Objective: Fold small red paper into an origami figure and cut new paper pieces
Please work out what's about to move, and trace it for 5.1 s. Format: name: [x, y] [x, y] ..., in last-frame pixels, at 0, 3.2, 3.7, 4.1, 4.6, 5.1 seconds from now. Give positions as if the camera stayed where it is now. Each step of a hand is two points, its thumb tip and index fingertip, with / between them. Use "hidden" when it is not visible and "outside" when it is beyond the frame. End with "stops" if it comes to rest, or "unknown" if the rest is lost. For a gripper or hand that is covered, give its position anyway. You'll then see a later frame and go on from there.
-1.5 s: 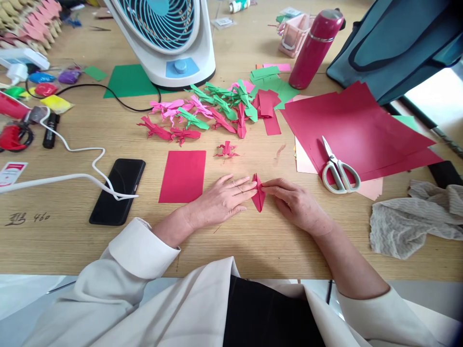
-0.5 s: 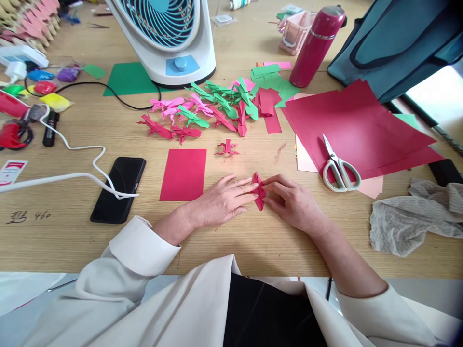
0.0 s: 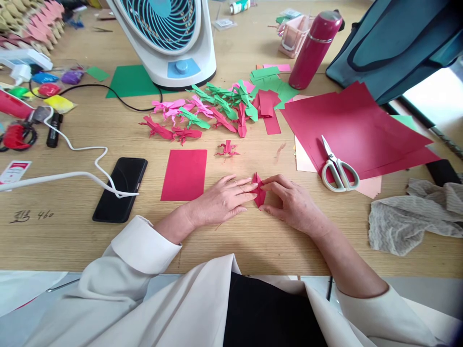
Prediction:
small folded red origami paper: [258, 191] [258, 191] [254, 188] [257, 181] [255, 186] [255, 186]
right hand: [261, 206]/[259, 191] [261, 207]/[256, 188] [258, 201]/[257, 186] [252, 188]/[256, 188] [262, 174]/[266, 177] [263, 181]/[263, 181]

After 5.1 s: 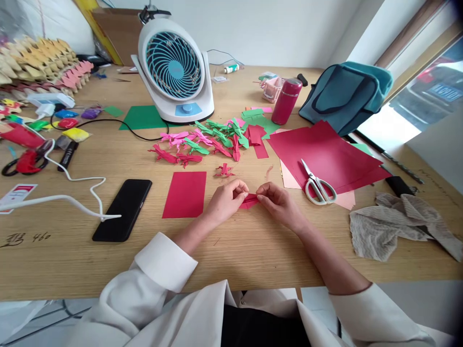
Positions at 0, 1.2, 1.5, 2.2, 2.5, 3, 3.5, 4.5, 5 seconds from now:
small folded red origami paper: [250, 200] [247, 210] stops
left hand: [247, 194]/[247, 195] [244, 207]/[246, 211] [244, 215]/[245, 215] [242, 216]/[243, 216] [243, 217]/[244, 217] [244, 217]/[245, 217] [243, 215]/[246, 215] [243, 214]/[244, 216] [240, 211]/[242, 216]
right hand: [256, 196]/[257, 196] [248, 213]/[248, 218] [248, 214]/[248, 217] [245, 216]/[245, 216] [247, 216]/[248, 218] [247, 216]/[249, 218] stops

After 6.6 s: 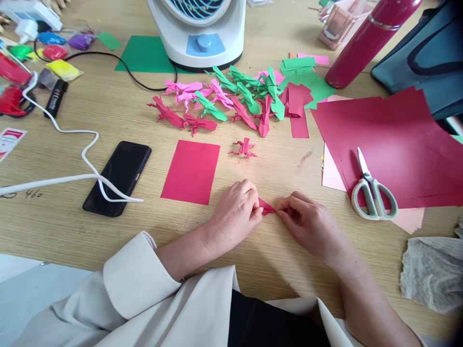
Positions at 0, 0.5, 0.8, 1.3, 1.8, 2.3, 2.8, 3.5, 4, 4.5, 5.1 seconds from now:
left hand: [257, 207]/[255, 211] [256, 206]/[256, 211] [255, 206]/[255, 212] [255, 206]/[256, 210] [257, 207]/[255, 211] [257, 206]/[256, 210] [254, 206]/[254, 210] [250, 206]/[252, 211] [246, 207]/[254, 211] [243, 220]/[258, 212] [244, 222]/[256, 214]
right hand: [281, 212]/[279, 217] [274, 211]/[276, 217] [275, 210]/[275, 216] [279, 211]/[282, 216] [274, 209]/[267, 213] [274, 212]/[268, 214] [273, 210]/[268, 211] [265, 208]/[267, 213] [266, 208]/[270, 214] [266, 208]/[268, 214] [263, 209]/[265, 212]

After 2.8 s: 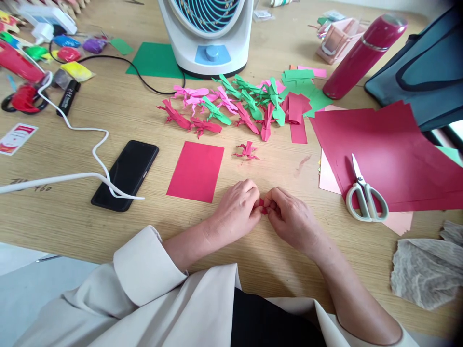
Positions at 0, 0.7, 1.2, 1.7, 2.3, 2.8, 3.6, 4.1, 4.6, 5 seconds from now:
left hand: [255, 205]/[255, 209] [252, 205]/[253, 209] [247, 206]/[255, 210] [245, 218]/[259, 211] [245, 220]/[257, 213] [241, 222]/[258, 213] [242, 221]/[260, 213] [242, 221]/[261, 212] [253, 211]/[259, 211] [240, 216]/[258, 208]
right hand: [273, 209]/[269, 210] [265, 208]/[268, 212] [267, 208]/[270, 213] [267, 208]/[269, 213] [263, 208]/[266, 211] [271, 211]/[266, 210] [279, 222]/[258, 213] [288, 224]/[271, 218] [269, 208]/[263, 201] [268, 218]/[257, 212]

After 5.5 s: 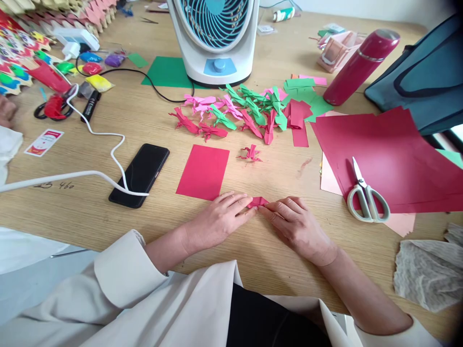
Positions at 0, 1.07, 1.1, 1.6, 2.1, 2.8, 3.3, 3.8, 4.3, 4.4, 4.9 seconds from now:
small folded red origami paper: [258, 201] [260, 203] [260, 203] [269, 206] [281, 197] [275, 199] [278, 202] stops
left hand: [243, 216]/[257, 209] [250, 208]/[258, 205] [252, 206]/[258, 203] [267, 209]/[264, 206] [286, 203]/[279, 199] [284, 200]/[274, 201] [283, 197]/[278, 201] [278, 199]/[275, 202] [277, 199]/[273, 203] [275, 197]/[272, 201] [272, 195]/[268, 199]
right hand: [271, 219]/[258, 210] [270, 219]/[257, 211] [269, 219]/[257, 211] [272, 211]/[272, 199] [287, 201]/[285, 201] [281, 203]/[279, 204] [281, 203]/[282, 206] [278, 205]/[281, 208] [278, 204]/[281, 205] [280, 203]/[281, 201] [278, 210]/[276, 201]

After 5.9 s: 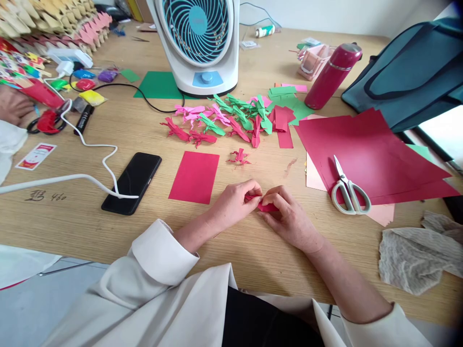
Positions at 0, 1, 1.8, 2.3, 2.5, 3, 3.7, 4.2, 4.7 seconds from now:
small folded red origami paper: [267, 206] [261, 207] [259, 206] [258, 205] [257, 206] [255, 205] [254, 204] [254, 205] [260, 205]
left hand: [258, 199]/[262, 199] [257, 200]/[257, 205] [253, 208]/[253, 209] [254, 208]/[253, 210] [251, 207]/[251, 211] [251, 206]/[249, 210] [245, 204]/[247, 208] [245, 207]/[251, 207] [246, 227]/[261, 210]

